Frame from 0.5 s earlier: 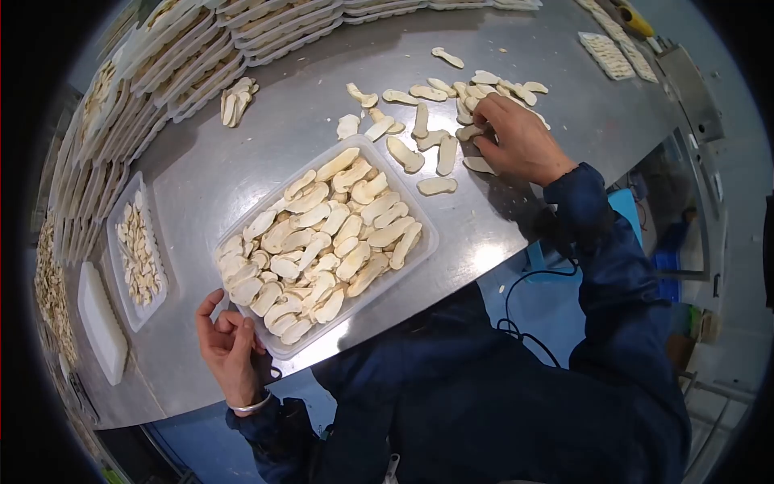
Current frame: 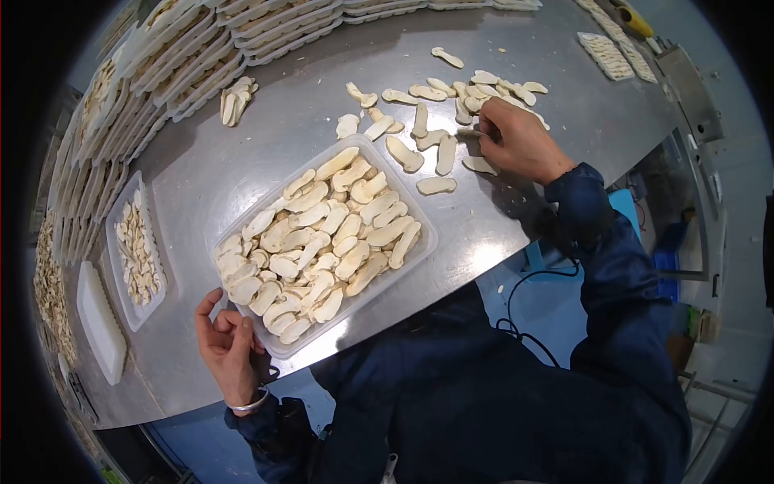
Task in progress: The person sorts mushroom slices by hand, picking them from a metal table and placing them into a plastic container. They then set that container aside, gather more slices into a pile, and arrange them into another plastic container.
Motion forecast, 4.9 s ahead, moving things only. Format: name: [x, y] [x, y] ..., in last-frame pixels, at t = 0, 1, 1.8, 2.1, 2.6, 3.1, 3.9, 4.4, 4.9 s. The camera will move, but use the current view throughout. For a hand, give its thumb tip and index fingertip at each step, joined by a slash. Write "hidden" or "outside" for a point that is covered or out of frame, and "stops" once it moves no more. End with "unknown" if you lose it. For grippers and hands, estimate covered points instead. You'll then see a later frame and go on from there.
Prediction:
pale mushroom slice: [469, 133] [260, 303] [257, 294] stops
right hand: [488, 139]/[491, 129] [287, 297]/[273, 289] [298, 239]/[284, 233] [477, 101]/[477, 90] [495, 95]/[499, 92] [492, 93]/[493, 89] [443, 78]/[447, 70] [444, 76]/[440, 65] [449, 78]/[446, 68]

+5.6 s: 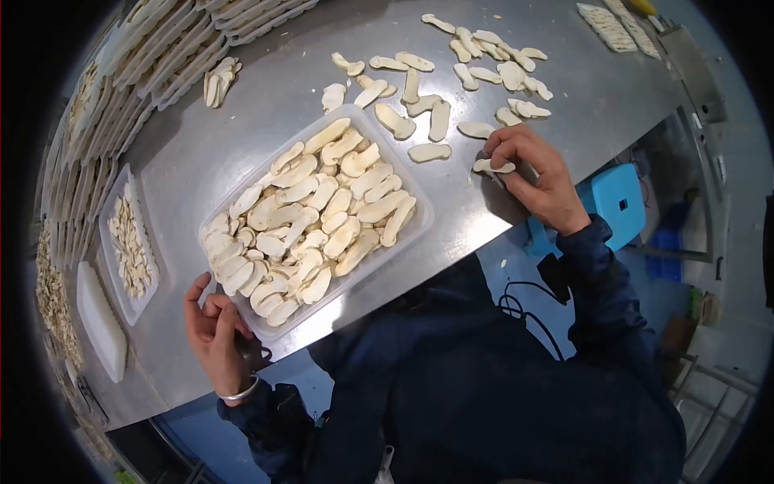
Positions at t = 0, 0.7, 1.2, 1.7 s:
slender pale mushroom slice: [493, 166] [479, 173] [241, 291] [240, 282]
right hand: [517, 170]/[503, 157] [482, 187]/[482, 170] [254, 296]/[243, 288] [248, 285]/[241, 279]

